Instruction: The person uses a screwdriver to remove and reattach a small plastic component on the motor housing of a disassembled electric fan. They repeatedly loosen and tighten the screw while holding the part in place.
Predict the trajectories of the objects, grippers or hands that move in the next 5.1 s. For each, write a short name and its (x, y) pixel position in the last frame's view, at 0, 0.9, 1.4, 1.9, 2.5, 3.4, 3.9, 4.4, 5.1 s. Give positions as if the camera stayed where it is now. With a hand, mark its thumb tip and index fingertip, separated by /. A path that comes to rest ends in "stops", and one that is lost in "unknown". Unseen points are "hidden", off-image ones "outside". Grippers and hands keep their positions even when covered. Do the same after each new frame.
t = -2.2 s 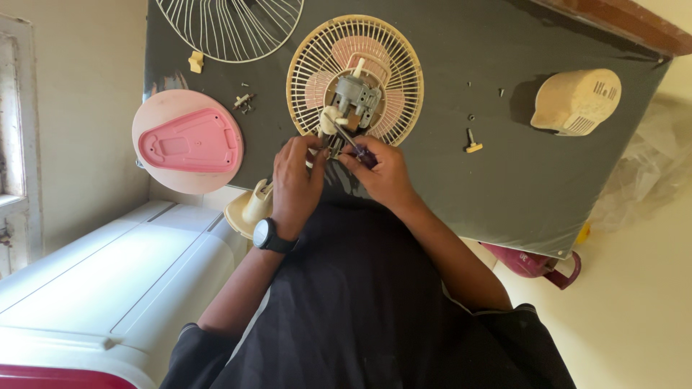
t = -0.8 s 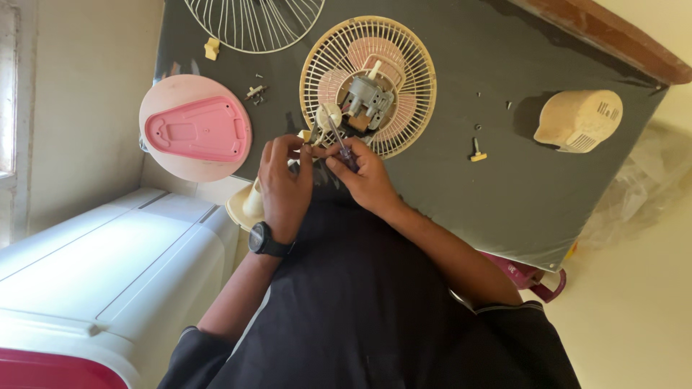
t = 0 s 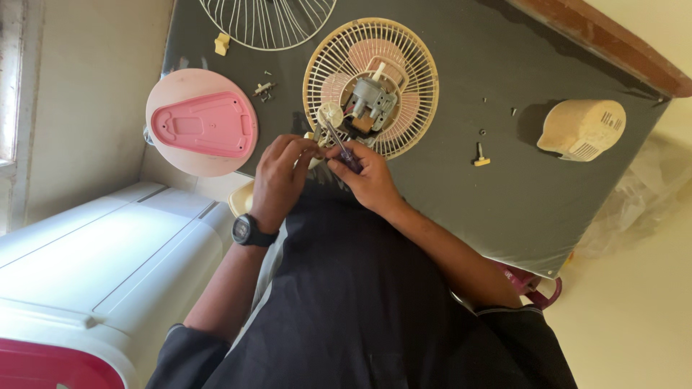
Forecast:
purple-handled screwdriver: (344, 151) (347, 150) (341, 150) (344, 152) (345, 148) (373, 145) (343, 162) (337, 156) (369, 170)
cream plastic fan stand: (244, 199) (244, 199) (244, 199) (244, 199) (244, 199) (244, 199) (278, 197) (280, 201) (308, 229)
white plastic gear with metal link arm: (330, 115) (330, 115) (330, 115) (330, 115) (330, 115) (338, 111) (306, 148) (299, 179) (341, 212)
left hand: (312, 150)/(315, 148) (317, 161)/(321, 152) (322, 163)/(320, 155) (324, 162)/(314, 141) (327, 160)/(314, 143) (319, 156)/(314, 135) (255, 138)/(255, 134) (252, 163)/(257, 158) (284, 196)/(292, 193)
right hand: (331, 165)/(329, 156) (334, 164)/(331, 153) (334, 155)/(334, 143) (334, 156)/(332, 143) (334, 159)/(338, 147) (360, 150)/(363, 147) (333, 169)/(343, 153) (329, 164)/(331, 150) (362, 165)/(342, 173)

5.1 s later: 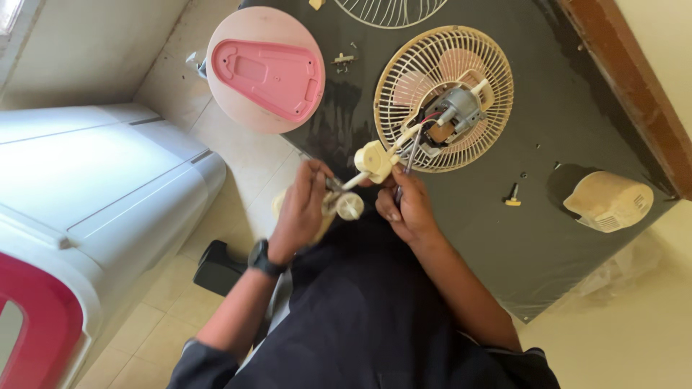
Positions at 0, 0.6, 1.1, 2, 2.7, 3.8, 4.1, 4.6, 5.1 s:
purple-handled screwdriver: (404, 175) (416, 177) (422, 170) (404, 178) (391, 176) (388, 186) (386, 185) (389, 184) (396, 179)
cream plastic fan stand: (314, 211) (320, 221) (340, 221) (314, 201) (316, 204) (314, 204) (315, 206) (314, 201) (313, 196)
white plastic gear with metal link arm: (349, 205) (393, 224) (372, 194) (404, 135) (403, 131) (408, 130) (402, 129) (409, 130) (412, 129)
left hand: (321, 172)/(328, 172) (369, 195)/(368, 193) (342, 167)/(346, 167) (366, 169)/(374, 163) (374, 172)/(380, 168) (379, 171)/(383, 165) (378, 169)/(370, 158) (379, 174)/(375, 171) (381, 175)/(378, 168)
right hand: (400, 168)/(376, 169) (420, 168)/(389, 145) (402, 169)/(399, 160) (374, 178)/(392, 174) (371, 178)/(392, 173) (371, 183)/(391, 173) (375, 181)/(392, 170) (376, 181)/(394, 172) (379, 179)/(398, 172)

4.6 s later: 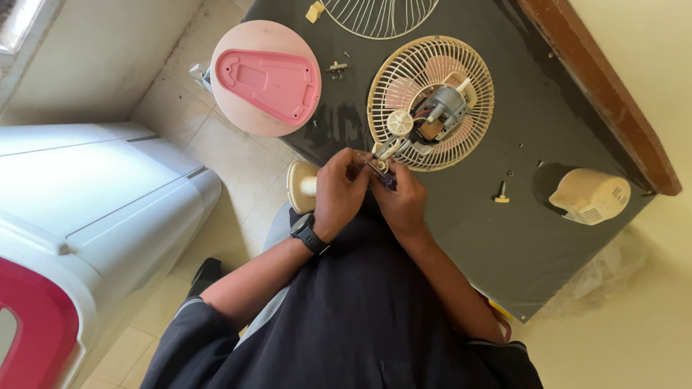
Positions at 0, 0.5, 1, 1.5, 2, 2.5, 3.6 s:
purple-handled screwdriver: (381, 175) (387, 171) (398, 174) (317, 109) (311, 111) (432, 152) (395, 154)
white plastic gear with metal link arm: (399, 122) (402, 122) (405, 126) (409, 130) (410, 129) (412, 129) (420, 131)
small metal screw: (315, 123) (315, 123) (315, 123) (342, 134) (371, 147) (402, 159) hidden
left hand: (371, 164)/(367, 161) (373, 165)/(369, 159) (375, 162)/(371, 160) (383, 165)/(374, 157) (384, 166)/(372, 157) (382, 161)/(377, 157) (384, 166)/(381, 159)
right hand: (368, 173)/(385, 163) (371, 171)/(389, 164) (373, 179)/(389, 169) (325, 114)/(329, 113) (316, 123)/(323, 117) (405, 161)/(409, 152) (389, 162)/(392, 153)

